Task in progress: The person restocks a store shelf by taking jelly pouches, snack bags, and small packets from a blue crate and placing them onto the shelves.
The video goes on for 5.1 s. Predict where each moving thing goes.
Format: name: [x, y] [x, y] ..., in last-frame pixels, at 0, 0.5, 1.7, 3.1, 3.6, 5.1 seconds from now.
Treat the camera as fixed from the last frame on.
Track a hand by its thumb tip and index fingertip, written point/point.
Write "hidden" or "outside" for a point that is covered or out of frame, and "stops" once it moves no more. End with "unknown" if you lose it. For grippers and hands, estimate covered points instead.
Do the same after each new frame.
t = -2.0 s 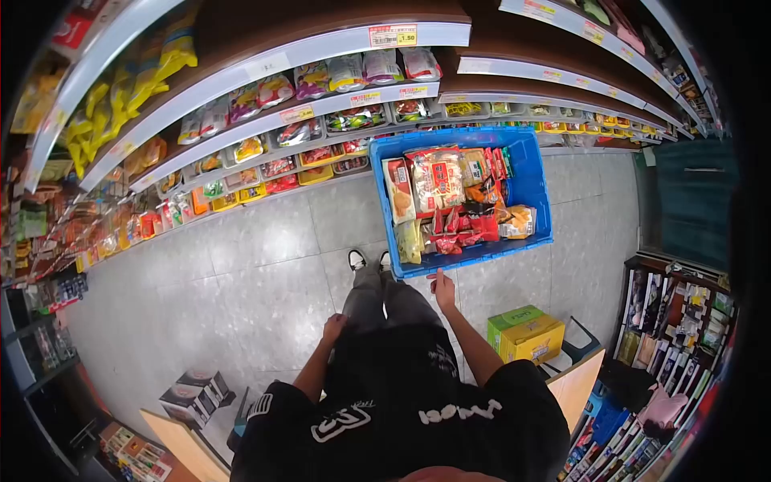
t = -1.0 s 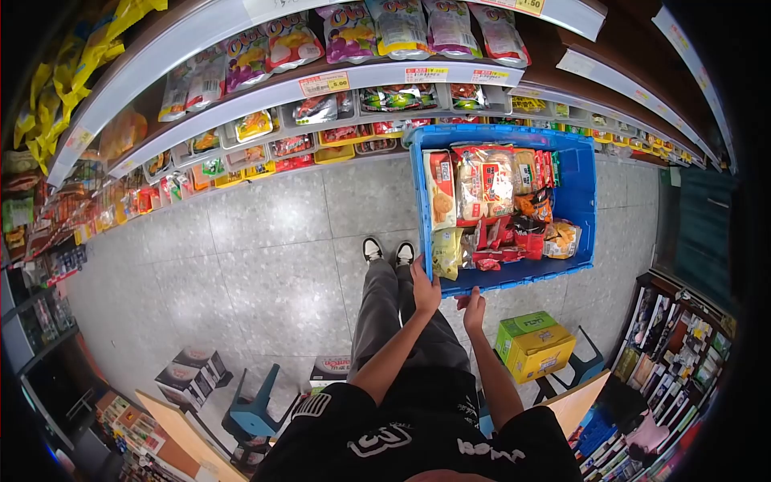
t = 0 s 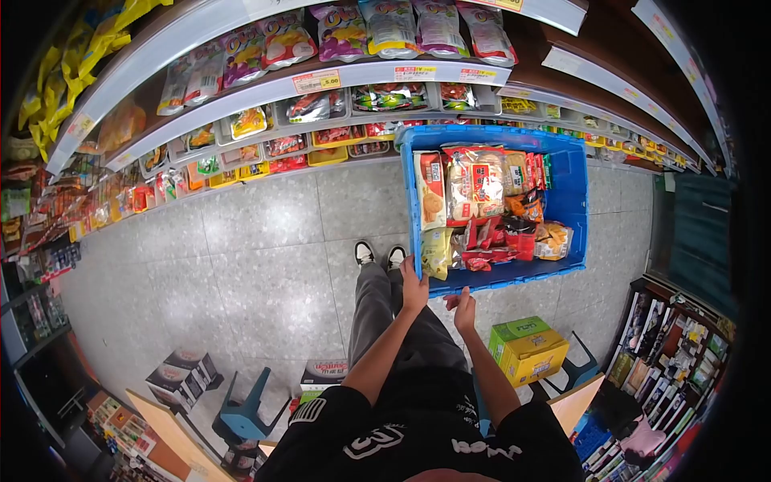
red fruit jelly pouch: [287, 42] [287, 42] [287, 42] [293, 60] [427, 47] hidden
purple fruit jelly pouch: [242, 58] [242, 58] [242, 58] [242, 58] [242, 58] [309, 50]
left hand: [423, 273]/[413, 255] [421, 276]/[410, 259] [215, 242]/[218, 237] [214, 206]/[224, 202] [228, 214]/[238, 212] [234, 195]/[242, 193]
right hand: [468, 287]/[447, 301] [467, 286]/[447, 301] [361, 250]/[376, 248] [265, 44]/[288, 9] [389, 13]/outside [303, 28]/[317, 8]

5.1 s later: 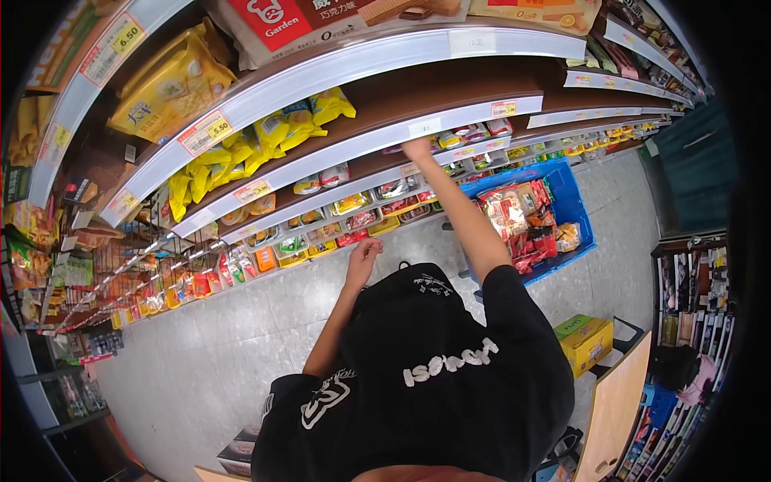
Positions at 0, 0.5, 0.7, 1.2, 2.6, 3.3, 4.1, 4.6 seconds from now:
left hand: [377, 244]/[379, 243] [369, 247]/[372, 246] [368, 250]/[372, 249] [344, 234]/[347, 231] [362, 234]/[368, 234] [353, 249]/[358, 247] [360, 248]/[365, 248] [361, 249]/[365, 248]
right hand: [395, 134]/[399, 119] [488, 114]/[490, 103] [482, 117]/[492, 102] [315, 178]/[321, 158] [476, 117]/[481, 102] [288, 185]/[294, 163] [365, 144]/[368, 126] [427, 133]/[435, 110]

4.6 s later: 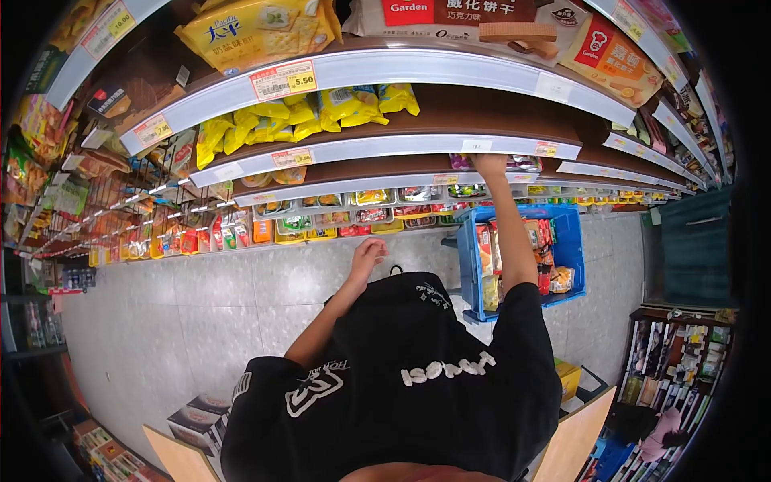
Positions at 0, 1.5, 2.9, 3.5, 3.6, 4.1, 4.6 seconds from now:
left hand: [379, 244]/[383, 245] [339, 259]/[344, 257] [302, 268]/[309, 267] [345, 259]/[351, 259] [353, 259]/[359, 260] [363, 261]/[369, 263] [365, 265]/[371, 266]

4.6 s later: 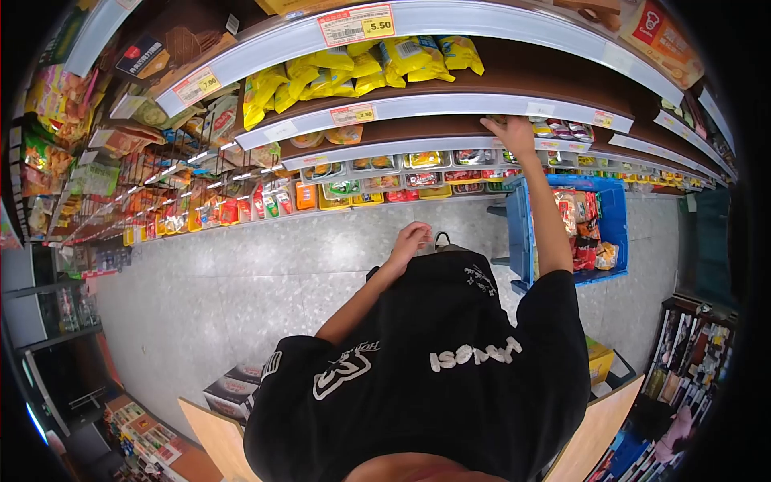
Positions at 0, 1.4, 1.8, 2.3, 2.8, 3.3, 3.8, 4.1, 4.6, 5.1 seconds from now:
left hand: [424, 228]/[430, 230] [418, 253]/[424, 254] [430, 262]/[434, 262] [447, 258]/[450, 259] [491, 257]/[493, 258] [504, 270]/[506, 271] [509, 270]/[510, 271] [510, 271]/[512, 272] [503, 278]/[505, 278] [495, 274]/[497, 275]
right hand: [486, 123]/[505, 113] [509, 157]/[522, 131] [492, 196]/[505, 173] [498, 272]/[508, 254] [529, 266]/[538, 252] [535, 259]/[536, 254] [538, 259]/[537, 259] [537, 258]/[537, 258] [538, 258]/[538, 259] [535, 259]/[541, 250]

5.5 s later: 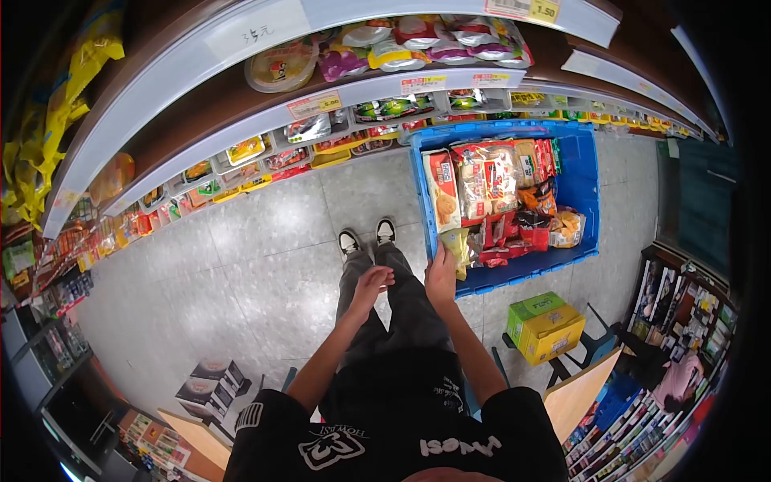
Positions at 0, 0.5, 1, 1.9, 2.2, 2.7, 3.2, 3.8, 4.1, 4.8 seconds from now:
purple fruit jelly pouch: [472, 31] [472, 31] [467, 28] [457, 40] [436, 29] [443, 31] [451, 29] [449, 30] [448, 35] [475, 37]
left hand: [385, 271]/[390, 271] [390, 263]/[396, 262] [372, 261]/[377, 261] [348, 296]/[357, 291] [357, 312]/[364, 308] [363, 307]/[369, 303] [351, 298]/[357, 293] [339, 303]/[347, 296] [273, 282]/[285, 276] [202, 289]/[214, 283]
right hand: [435, 260]/[441, 240] [433, 257]/[446, 237] [451, 31]/[489, 15] [434, 29]/[461, 14] [433, 29]/[464, 25] [431, 29]/[464, 16] [430, 28]/[464, 10] [433, 25]/[471, 7] [415, 34]/[452, 20] [226, 122]/[235, 91]

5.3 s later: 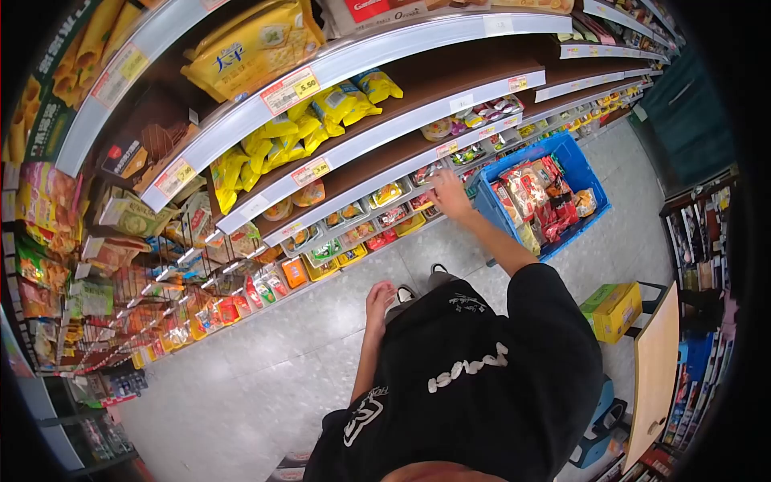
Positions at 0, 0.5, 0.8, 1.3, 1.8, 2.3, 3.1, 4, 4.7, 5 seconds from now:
blue and yellow jelly pouch: [463, 116] hidden hidden hidden hidden hidden [488, 144] [389, 267] [393, 296] [401, 294]
purple and silver jelly pouch: [458, 125] [460, 127] [457, 124] [469, 119] [470, 172] [465, 207] [472, 207] [408, 258] [408, 286] [421, 289]
orange round jelly cup: [308, 194] [308, 194] [308, 194] [308, 194] [308, 194] [308, 194] [308, 194] [309, 195] [385, 153] [407, 147]
left hand: [384, 286]/[389, 283] [411, 259]/[416, 258] [439, 216]/[442, 217] [454, 158]/[455, 159] [471, 164]/[470, 161] [465, 197]/[466, 199] [463, 197]/[470, 198] [394, 260]/[398, 256] [397, 291]/[399, 288] [407, 290]/[410, 288]
right hand: [431, 191]/[430, 177] [457, 133]/[462, 125] [454, 132]/[461, 133] [480, 118]/[476, 119] [499, 175]/[494, 184] [444, 97]/[445, 83] [496, 152]/[498, 135] [320, 212]/[311, 184] [376, 159]/[377, 146] [401, 154]/[403, 136]

